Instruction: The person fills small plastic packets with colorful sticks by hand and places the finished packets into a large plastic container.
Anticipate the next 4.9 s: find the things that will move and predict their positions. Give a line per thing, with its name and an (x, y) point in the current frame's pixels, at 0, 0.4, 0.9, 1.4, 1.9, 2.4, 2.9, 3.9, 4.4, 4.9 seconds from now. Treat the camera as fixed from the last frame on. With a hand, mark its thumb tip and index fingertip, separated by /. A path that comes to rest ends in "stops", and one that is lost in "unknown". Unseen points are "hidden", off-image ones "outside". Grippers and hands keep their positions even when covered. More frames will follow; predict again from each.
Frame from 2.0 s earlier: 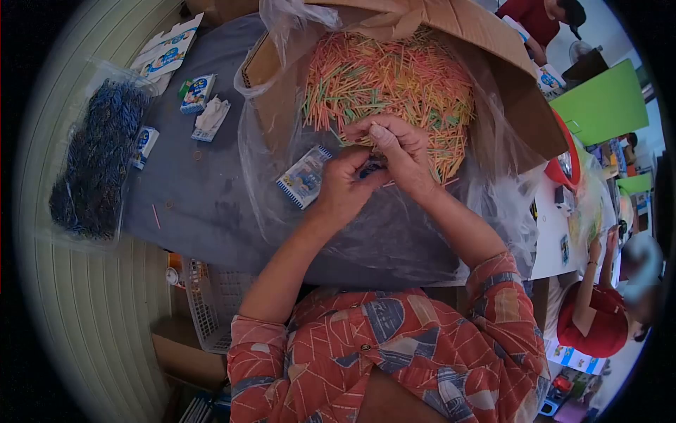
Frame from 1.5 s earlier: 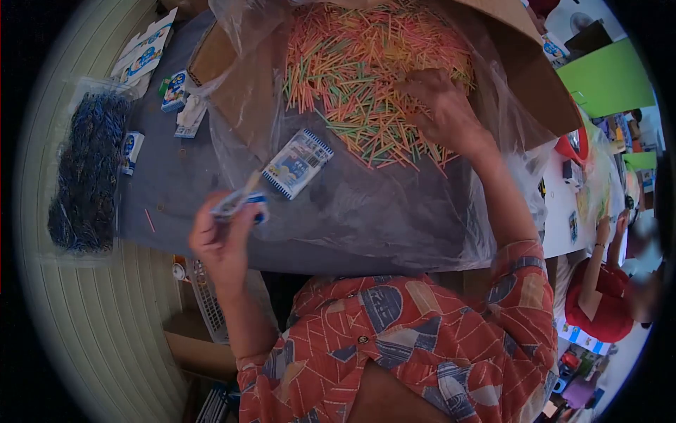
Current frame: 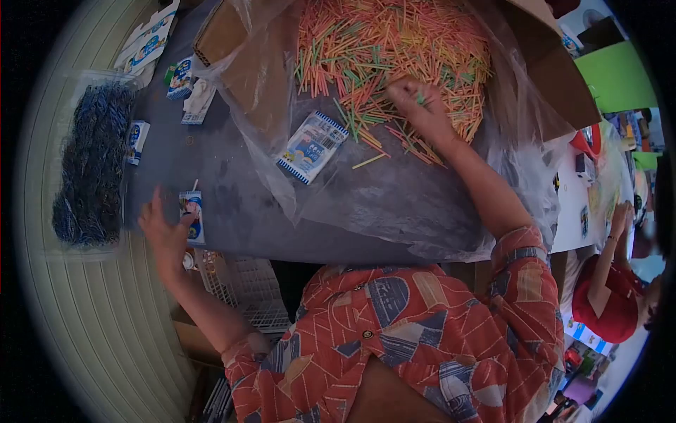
blue and white plastic packet: (313, 147) (311, 132) (321, 137) (325, 148) (336, 127) (370, 140) (210, 207) stops
blue and white plastic packet: hidden hidden hidden hidden hidden (296, 144) (296, 144) (319, 139) (329, 150) (360, 94)
bunch of colorful sticks: (420, 97) (417, 100) (393, 76) (387, 99) (378, 90) (360, 114) hidden hidden hidden hidden
bunch of colorful sticks: hidden hidden hidden hidden hidden hidden hidden (430, 3) (431, 15) (425, 43)
left hand: (183, 204)/(174, 191) (317, 163)/(314, 152) (313, 161)/(313, 150) (309, 161)/(303, 160) (347, 139)/(337, 131) (356, 132)/(359, 125) (272, 183)/(260, 162) (321, 171)/(319, 162) (308, 159)/(308, 156) (356, 112)/(351, 106)
right hand: (400, 83)/(396, 84) (388, 90)/(369, 98) (395, 69)/(369, 77) (385, 76)/(344, 97) (345, 96)/(306, 93) (371, 103)/(353, 104) (307, 13)/(294, 8) (414, 4)/outside outside/(403, 2) (416, 13)/(368, 39)

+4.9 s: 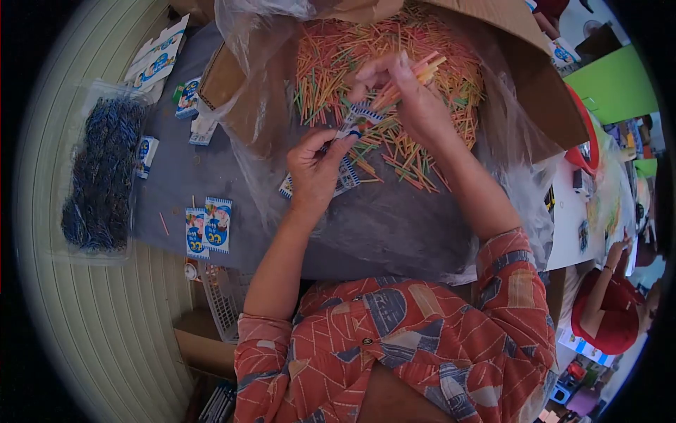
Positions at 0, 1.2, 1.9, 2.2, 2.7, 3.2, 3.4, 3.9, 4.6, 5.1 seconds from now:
blue and white plastic packet: (354, 125) (258, 230) (221, 231) (221, 231) (221, 231) (221, 231) (221, 231) (221, 231) (221, 231) hidden
blue and white plastic packet: hidden (313, 184) (317, 169) (317, 162) (332, 142) (367, 105) (374, 99) (364, 90) (325, 116) (218, 231)
bunch of colorful sticks: hidden hidden (361, 41) (411, 27) (409, 52) (400, 62) (405, 53) (358, 69) hidden hidden
left hand: (351, 141)/(346, 135) (268, 233)/(262, 219) (322, 197)/(322, 181) (319, 194)/(317, 186) (327, 155)/(321, 147) (364, 121)/(362, 111) (368, 115)/(366, 106) (374, 103)/(370, 84) (329, 135)/(326, 112) (216, 234)/(198, 213)
right hand: (400, 51)/(358, 76) (312, 175)/(280, 147) (362, 51)/(352, 30) (387, 27)/(384, 24) (417, 22)/(382, 37) (383, 47)/(351, 71) (381, 41)/(355, 62) (371, 49)/(342, 60) (378, 99)/(355, 71) (369, 135)/(352, 122)

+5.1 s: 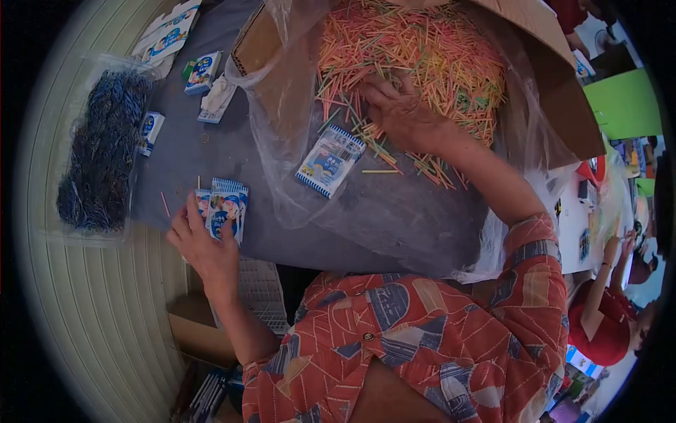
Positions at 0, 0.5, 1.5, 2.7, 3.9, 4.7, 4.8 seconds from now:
blue and white plastic packet: (330, 161) (333, 152) (321, 159) (358, 137) (254, 217) (225, 224) (225, 224)
bunch of colorful sticks: hidden (444, 53) (418, 105) (421, 109) hidden hidden hidden
left hand: (224, 218)/(206, 195) (344, 186)/(340, 173) (323, 188)/(323, 178) (364, 149)/(357, 139) (245, 224)/(239, 205) (225, 103)/(218, 92) (225, 104)/(220, 92)
right hand: (392, 125)/(375, 110) (421, 55)/(419, 50) (391, 92)/(373, 114) (394, 92)/(352, 103) (405, 126)/(395, 88) (414, 91)/(406, 83) (407, 90)/(399, 81)

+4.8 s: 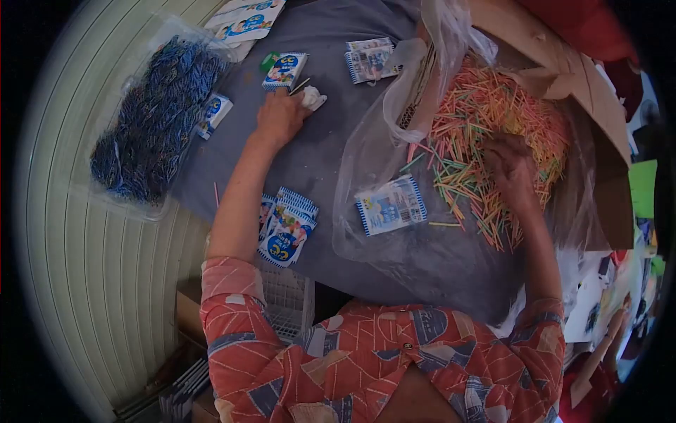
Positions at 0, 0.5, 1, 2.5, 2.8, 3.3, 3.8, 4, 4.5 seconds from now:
small box with white tissue: (306, 102) (317, 114) (306, 107) stops
bunch of colorful sticks: hidden hidden hidden hidden hidden hidden (483, 83) (495, 86) (531, 110)
left hand: (307, 112)/(302, 98) (263, 132)/(263, 119) (304, 122)/(287, 94) (281, 138)/(276, 130) (413, 240)/(413, 229) (398, 227)/(398, 215) (397, 224)/(397, 219) (393, 220)/(395, 214) (385, 220)/(386, 216)
right hand: (490, 154)/(485, 143) (509, 154)/(508, 141) (499, 159)/(496, 147) (502, 167)/(500, 150) (468, 157)/(455, 139) (415, 95)/(400, 74) (471, 82)/(473, 65) (479, 81)/(479, 70) (513, 98)/(503, 86)

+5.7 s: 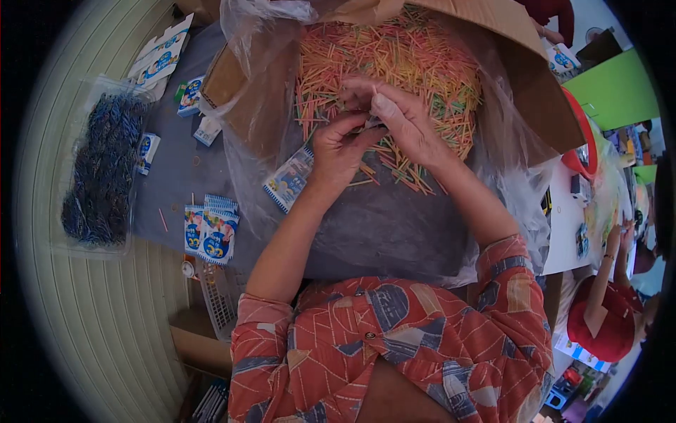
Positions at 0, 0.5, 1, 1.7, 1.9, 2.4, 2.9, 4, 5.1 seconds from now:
blue and white plastic packet: (369, 125) (316, 156) (240, 225) (235, 235) (235, 235) (235, 235) (235, 235) (235, 235) hidden
blue and white plastic packet: (290, 180) (290, 180) (290, 180) (289, 173) (293, 172) (301, 173) (349, 145) (327, 170) (228, 240)
blue and white plastic packet: hidden hidden hidden hidden hidden hidden (282, 186) (282, 186) (297, 169)
bunch of colorful sticks: hidden hidden hidden hidden hidden (400, 35) (402, 105) hidden hidden
left hand: (379, 129)/(378, 116) (309, 167)/(318, 157) (231, 232)/(220, 224) (299, 201)/(296, 190) (302, 192)/(299, 183) (288, 195)/(288, 185) (348, 161)/(342, 151) (317, 178)/(327, 175) (304, 197)/(300, 186)
right hand: (380, 92)/(354, 75) (314, 121)/(296, 125) (357, 117)/(341, 87) (321, 43)/(324, 23) (336, 50)/(338, 42) (370, 36)/(371, 36) (375, 89)/(339, 115) (320, 156)/(292, 115) (326, 58)/(310, 41)

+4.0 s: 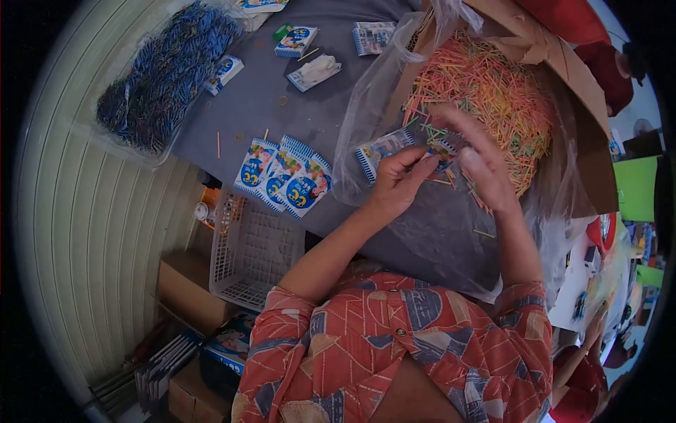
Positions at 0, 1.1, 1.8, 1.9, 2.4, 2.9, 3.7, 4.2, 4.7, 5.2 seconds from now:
blue and white plastic packet: (436, 157) (297, 189) stops
blue and white plastic packet: (381, 153) (400, 147) (396, 139) (398, 143) (400, 146) (453, 148) (469, 140) (483, 139) (320, 175) (318, 172)
bunch of colorful sticks: hidden hidden hidden (490, 57) (522, 98) (517, 132) (525, 133) (525, 133) hidden hidden
left hand: (437, 159)/(443, 160) (395, 174)/(395, 163) (398, 165)/(399, 152) (394, 165)/(394, 149) (387, 165)/(388, 161) (440, 160)/(440, 151) (463, 149)/(464, 139) (475, 147)/(474, 135) (316, 181)/(311, 165) (403, 175)/(401, 164)
right hand: (483, 139)/(454, 98) (452, 66)/(445, 45) (463, 52)/(459, 41) (475, 54)/(474, 41) (503, 86)/(494, 88) (524, 116)/(470, 102) (521, 116)/(491, 103) (526, 104)/(485, 85) (488, 80)/(482, 60) (420, 40)/(425, 34)

